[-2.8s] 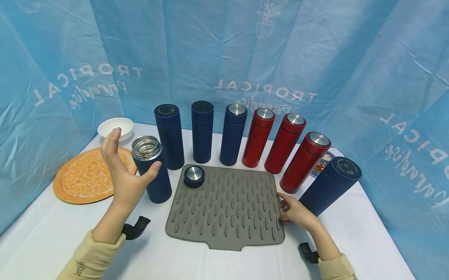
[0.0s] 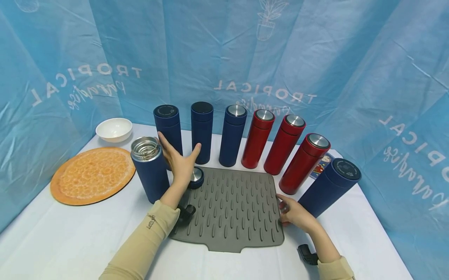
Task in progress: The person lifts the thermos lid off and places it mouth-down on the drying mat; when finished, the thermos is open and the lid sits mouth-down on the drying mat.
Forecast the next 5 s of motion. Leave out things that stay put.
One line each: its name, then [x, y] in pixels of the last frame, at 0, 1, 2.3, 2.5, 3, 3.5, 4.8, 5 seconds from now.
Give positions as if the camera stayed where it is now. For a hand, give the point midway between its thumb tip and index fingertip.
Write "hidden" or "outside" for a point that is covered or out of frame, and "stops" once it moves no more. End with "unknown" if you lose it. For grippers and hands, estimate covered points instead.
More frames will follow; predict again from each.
navy blue thermos body: [170, 140] [170, 140] [170, 137] [171, 138] [172, 139] [175, 135] [207, 149] [210, 151]
navy thermos lid with black top: [166, 114] [166, 114] [166, 114] [167, 115] [169, 116] [173, 109] [217, 120] [222, 123]
left hand: [175, 138] [168, 131] [165, 129] [166, 130] [167, 129] [171, 123] [208, 136] [211, 139]

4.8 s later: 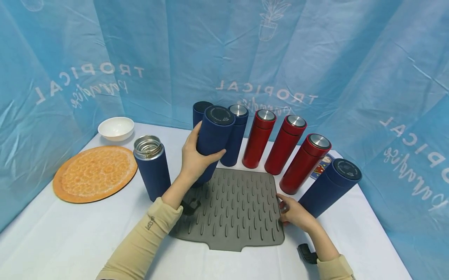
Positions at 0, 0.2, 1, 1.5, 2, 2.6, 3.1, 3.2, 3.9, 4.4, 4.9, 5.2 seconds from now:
navy blue thermos body: [210, 148] [212, 149] [220, 168] [220, 174] [218, 177] [218, 179] stops
navy thermos lid with black top: [219, 119] [224, 122] [256, 163] [260, 179] [261, 186] [261, 189] [261, 190] [260, 190] [260, 190] [259, 189] [259, 191] [258, 193]
left hand: [209, 135] [213, 139] [233, 165] [237, 176] [238, 184] [239, 186] [238, 186] stops
right hand: [272, 206] [272, 206] [264, 187] [263, 180] [263, 176] [255, 181] [254, 181] [254, 182] [254, 185] [253, 186] [251, 190] [251, 193]

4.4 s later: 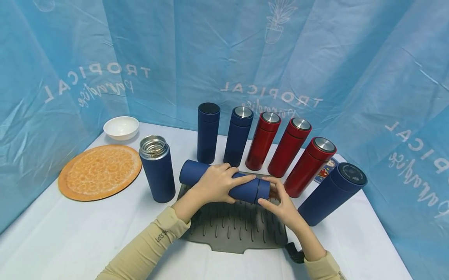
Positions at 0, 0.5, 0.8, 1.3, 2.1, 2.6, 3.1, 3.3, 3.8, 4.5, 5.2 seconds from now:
right hand: [256, 188] [255, 192] [254, 195] [253, 189] [259, 187] [257, 189] [260, 178] [260, 182] [258, 187] [261, 179] [256, 189]

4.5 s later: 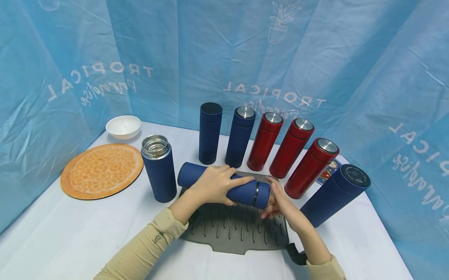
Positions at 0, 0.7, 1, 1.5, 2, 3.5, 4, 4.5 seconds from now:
navy blue thermos body: [217, 182] [216, 183] [217, 183] [218, 184] [218, 185] [216, 162] [212, 156] [199, 150]
navy thermos lid with black top: [263, 195] [263, 195] [264, 196] [265, 198] [266, 198] [276, 198] stops
left hand: [240, 192] [239, 191] [239, 192] [240, 193] [240, 192] [229, 164] [219, 158] [204, 145]
right hand: [263, 180] [258, 189] [257, 191] [259, 190] [262, 189] [272, 195] stops

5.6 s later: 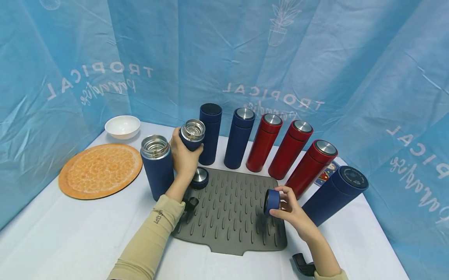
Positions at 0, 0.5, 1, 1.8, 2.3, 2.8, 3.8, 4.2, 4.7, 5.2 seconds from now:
navy blue thermos body: [189, 145] [184, 141] [181, 137] stops
navy thermos lid with black top: [272, 201] [271, 202] [271, 202] [260, 194] [239, 185] [229, 179] [218, 179] stops
left hand: [187, 135] [181, 131] [174, 127] stops
right hand: [268, 199] [267, 199] [267, 199] [254, 192] [233, 184] [220, 176] [212, 176] [212, 179] [217, 173] [239, 176]

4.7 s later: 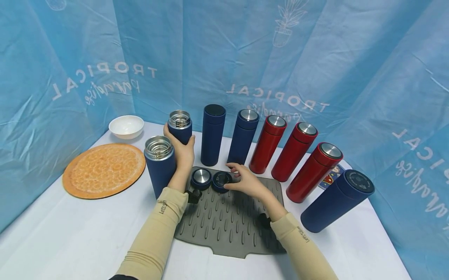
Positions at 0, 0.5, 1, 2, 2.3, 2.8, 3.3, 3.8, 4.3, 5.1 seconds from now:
right hand: [220, 174] [242, 178] [256, 188] [259, 196] [259, 197] [259, 198] [259, 197] [262, 200] stops

